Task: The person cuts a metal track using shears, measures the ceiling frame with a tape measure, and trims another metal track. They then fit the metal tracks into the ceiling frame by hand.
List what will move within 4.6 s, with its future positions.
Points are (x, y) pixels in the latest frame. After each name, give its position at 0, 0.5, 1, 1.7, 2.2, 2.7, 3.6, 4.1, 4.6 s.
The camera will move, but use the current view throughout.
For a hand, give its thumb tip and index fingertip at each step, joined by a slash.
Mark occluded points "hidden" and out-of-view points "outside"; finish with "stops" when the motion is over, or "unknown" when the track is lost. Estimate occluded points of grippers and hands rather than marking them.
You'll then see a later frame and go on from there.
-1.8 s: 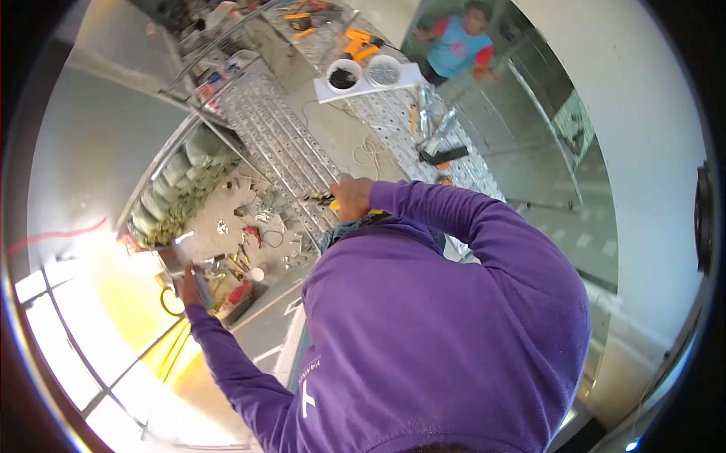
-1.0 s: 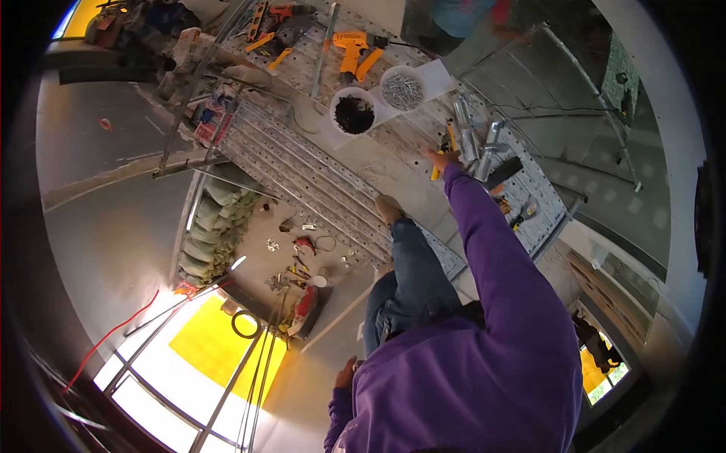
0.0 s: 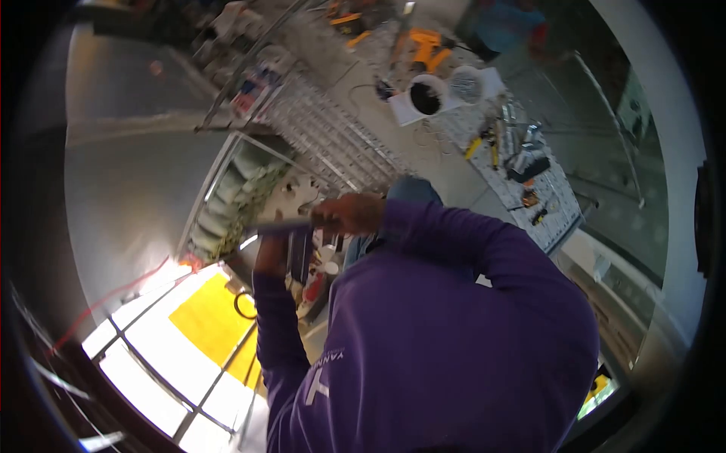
F-shaped metal track bracket: (295, 236) (250, 137) (247, 110) (266, 189) (281, 209) (293, 199) (312, 342) (312, 397) (382, 439)
locking C-clamp pliers: hidden hidden hidden hidden (318, 26) (269, 11) (238, 351) (289, 393) (306, 425)
left hand: (276, 217)/(301, 225) (243, 148)/(226, 124) (245, 125)/(238, 129) (264, 193)/(262, 210) (278, 208)/(280, 229) (296, 218)/(301, 224) (339, 317)/(334, 329) (341, 365)/(343, 376) (402, 423)/(404, 439)
right hand: (328, 235)/(320, 220) (260, 129)/(270, 147) (290, 53)/(297, 53) (316, 11)/(324, 15) (318, 20)/(318, 23) (271, 19)/(271, 22) (256, 347)/(255, 345) (315, 389)/(310, 397) (388, 420)/(376, 432)

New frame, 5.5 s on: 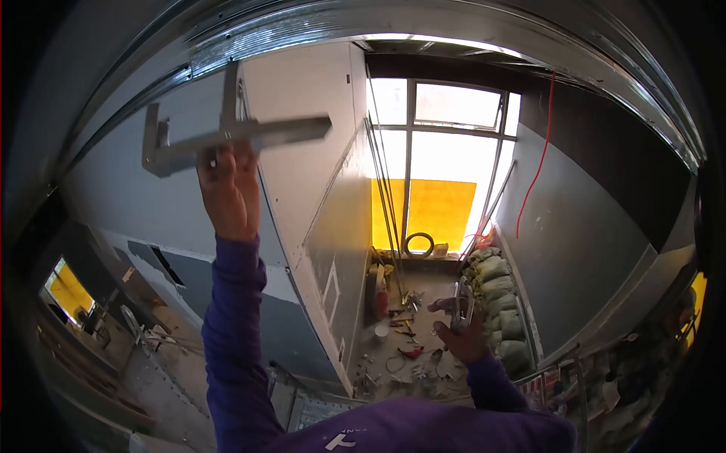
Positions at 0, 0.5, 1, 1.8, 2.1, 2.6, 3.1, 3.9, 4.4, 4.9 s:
F-shaped metal track bracket: (221, 134) (222, 42) (211, 46) (242, 31) (222, 48) (264, 7) outside outside outside (321, 33)
locking C-clamp pliers: (462, 307) (460, 306) (419, 315) (433, 323) (434, 316) (428, 310) (426, 311) (418, 310) (428, 303) (429, 100)
left hand: (229, 157)/(220, 135) (241, 57)/(227, 45) (235, 54)/(222, 41) (271, 44)/(264, 28) (267, 55)/(245, 34) (287, 39)/(280, 26) (300, 37)/(279, 12) (307, 33)/(303, 23) (321, 29)/(317, 22) (315, 30)/(314, 17)
right hand: (437, 326)/(441, 307) (439, 325)/(444, 310) (398, 331)/(406, 316) (412, 335)/(420, 321) (413, 330)/(421, 315) (412, 326)/(416, 313) (409, 327)/(412, 313) (405, 335)/(411, 318) (419, 323)/(424, 304) (460, 75)/(455, 50)

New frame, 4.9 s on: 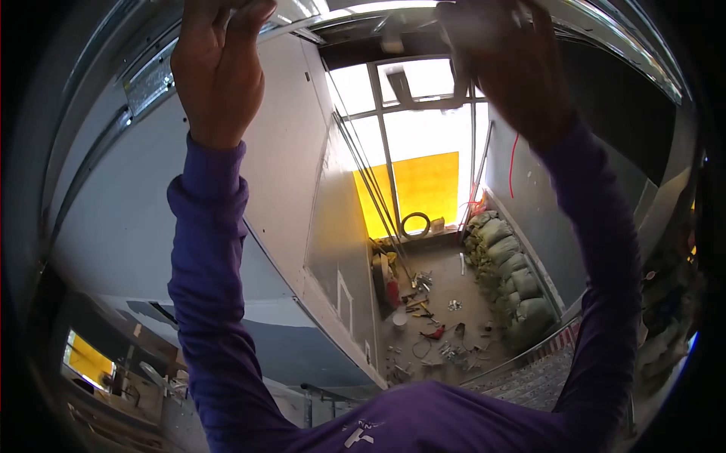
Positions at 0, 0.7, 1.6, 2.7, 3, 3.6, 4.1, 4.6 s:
F-shaped metal track bracket: (267, 14) outside (196, 11) outside outside outside outside outside
locking C-clamp pliers: (431, 77) (366, 7) (344, 8) (347, 17) stops
left hand: (257, 10)/outside (253, 8)/outside (249, 42)/(253, 22) (263, 21)/(270, 12) (264, 23)/(271, 15) (261, 22)/(263, 11) (259, 22)/(264, 15) (257, 25)/(252, 10)
right hand: (465, 38)/(455, 7) outside outside outside outside outside outside outside

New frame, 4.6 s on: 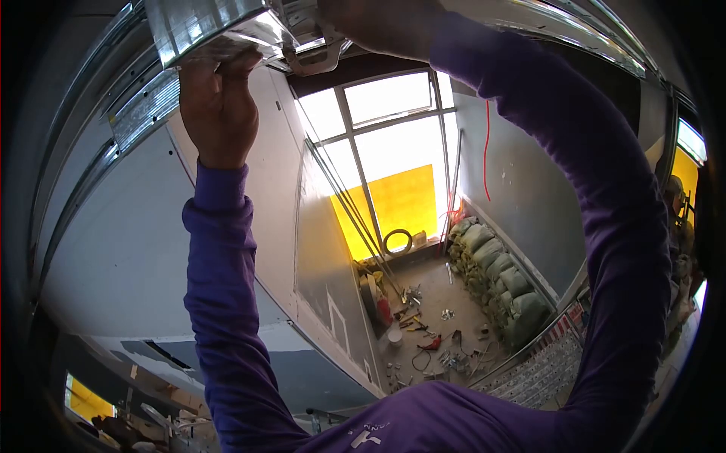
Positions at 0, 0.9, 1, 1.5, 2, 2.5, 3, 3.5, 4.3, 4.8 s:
F-shaped metal track bracket: (216, 28) (220, 31) (219, 30) (219, 29) (219, 28) (222, 14) (217, 9) outside (208, 35) hidden
locking C-clamp pliers: (315, 48) (320, 46) (320, 45) (318, 46) (316, 46) (322, 38) (325, 32) (323, 34) (335, 43) hidden
left hand: (241, 59)/(237, 45) (250, 54)/(252, 50) (251, 53)/(250, 50) (240, 57)/(240, 49) (237, 59)/(233, 44) (249, 57)/(248, 53) (249, 53)/(245, 47) (245, 45)/(237, 32) (258, 58)/(253, 55) (280, 275)/(235, 261)
right hand: (346, 12)/outside (345, 11)/outside (346, 10)/outside (352, 9)/outside (353, 13)/outside (357, 18)/outside (366, 6)/outside (370, 6)/outside (387, 27)/outside (456, 183)/(467, 145)

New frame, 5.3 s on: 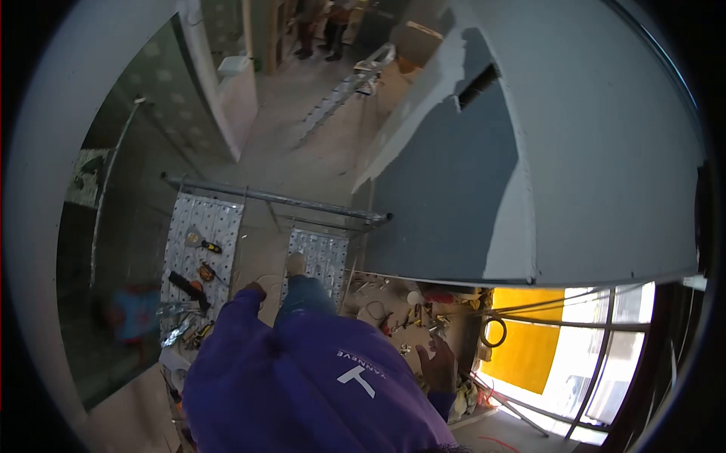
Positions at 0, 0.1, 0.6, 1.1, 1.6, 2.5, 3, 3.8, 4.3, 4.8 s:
left hand: (269, 292)/(263, 290) (259, 293)/(252, 293) (264, 224)/(262, 227) (253, 262)/(253, 274) (283, 287)/(283, 297) (196, 252)/(184, 256) (183, 252)/(174, 257) stops
right hand: (421, 349)/(434, 335) (414, 324)/(427, 308) (366, 209)/(375, 191) (387, 177)/(393, 163) (351, 130)/(348, 117) (219, 173)/(222, 174) (210, 182)/(213, 174) (194, 182)/(201, 180) (196, 181)/(204, 180) (200, 182)/(206, 180)

